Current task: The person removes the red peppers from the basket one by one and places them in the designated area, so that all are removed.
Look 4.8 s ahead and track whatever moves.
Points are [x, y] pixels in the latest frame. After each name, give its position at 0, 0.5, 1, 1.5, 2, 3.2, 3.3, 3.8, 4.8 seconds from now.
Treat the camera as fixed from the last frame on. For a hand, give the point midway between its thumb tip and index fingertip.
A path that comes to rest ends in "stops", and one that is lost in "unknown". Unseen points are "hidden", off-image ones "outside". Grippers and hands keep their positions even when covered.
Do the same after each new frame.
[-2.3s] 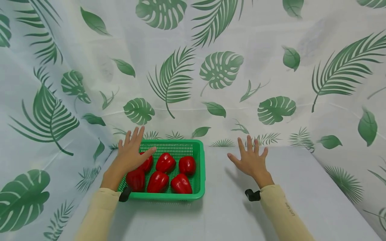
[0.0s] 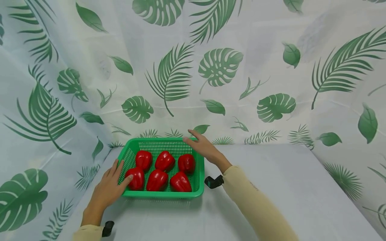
red bell pepper: [186, 163] [186, 163] [183, 164] [182, 162] [180, 163] [182, 155] [184, 153] [195, 148] [217, 158]
right hand: [192, 135] [184, 148] [186, 157] [186, 161] [185, 159] [188, 150] [190, 149] [202, 142] [223, 152]

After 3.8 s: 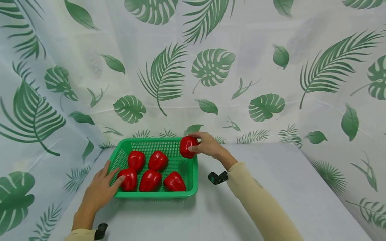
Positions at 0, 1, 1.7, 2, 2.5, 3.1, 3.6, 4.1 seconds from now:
red bell pepper: [188, 147] [210, 157] [212, 161] stops
right hand: [195, 142] [216, 151] [218, 157] [217, 156] [210, 142] [196, 146] [182, 158] [173, 178]

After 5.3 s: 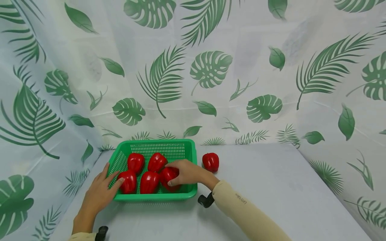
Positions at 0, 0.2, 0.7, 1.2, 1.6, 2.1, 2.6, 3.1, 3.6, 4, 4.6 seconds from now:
red bell pepper: [170, 179] [170, 177] [170, 174] [174, 169] [180, 166] [189, 162] [200, 162] [207, 170] [210, 180] [211, 184] [215, 186]
right hand: [173, 176] [174, 173] [175, 169] [182, 164] [189, 159] [198, 157] [211, 157] [217, 166] [219, 175] [220, 180] [223, 175]

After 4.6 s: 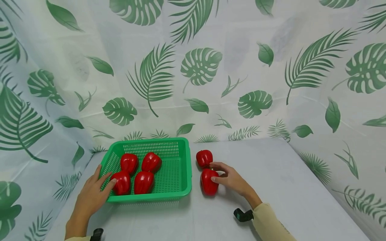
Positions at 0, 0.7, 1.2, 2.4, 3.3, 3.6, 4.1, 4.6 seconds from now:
right hand: [217, 171] [203, 146] [187, 133] [158, 145] [158, 156] [158, 157] [159, 153] [160, 149]

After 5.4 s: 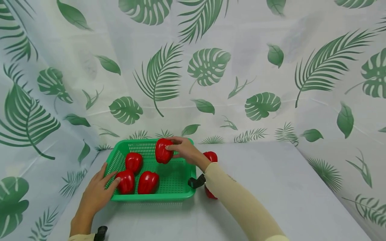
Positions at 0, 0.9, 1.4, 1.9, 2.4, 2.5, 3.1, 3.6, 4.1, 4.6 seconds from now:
red bell pepper: [164, 151] [186, 144] [204, 145] [217, 149] [225, 151] [226, 152] [226, 159] stops
right hand: [172, 144] [194, 137] [213, 138] [227, 142] [235, 144] [236, 145] [235, 151] [234, 153] [235, 146] [230, 139]

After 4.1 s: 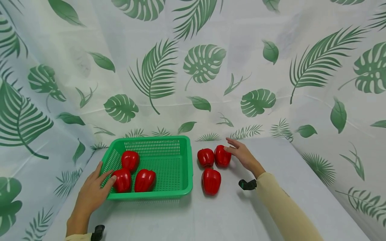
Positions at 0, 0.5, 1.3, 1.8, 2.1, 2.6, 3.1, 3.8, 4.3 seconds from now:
right hand: [231, 143] [227, 136] [214, 133] [202, 134] [194, 135] [178, 138] [165, 145] [156, 156] [152, 163]

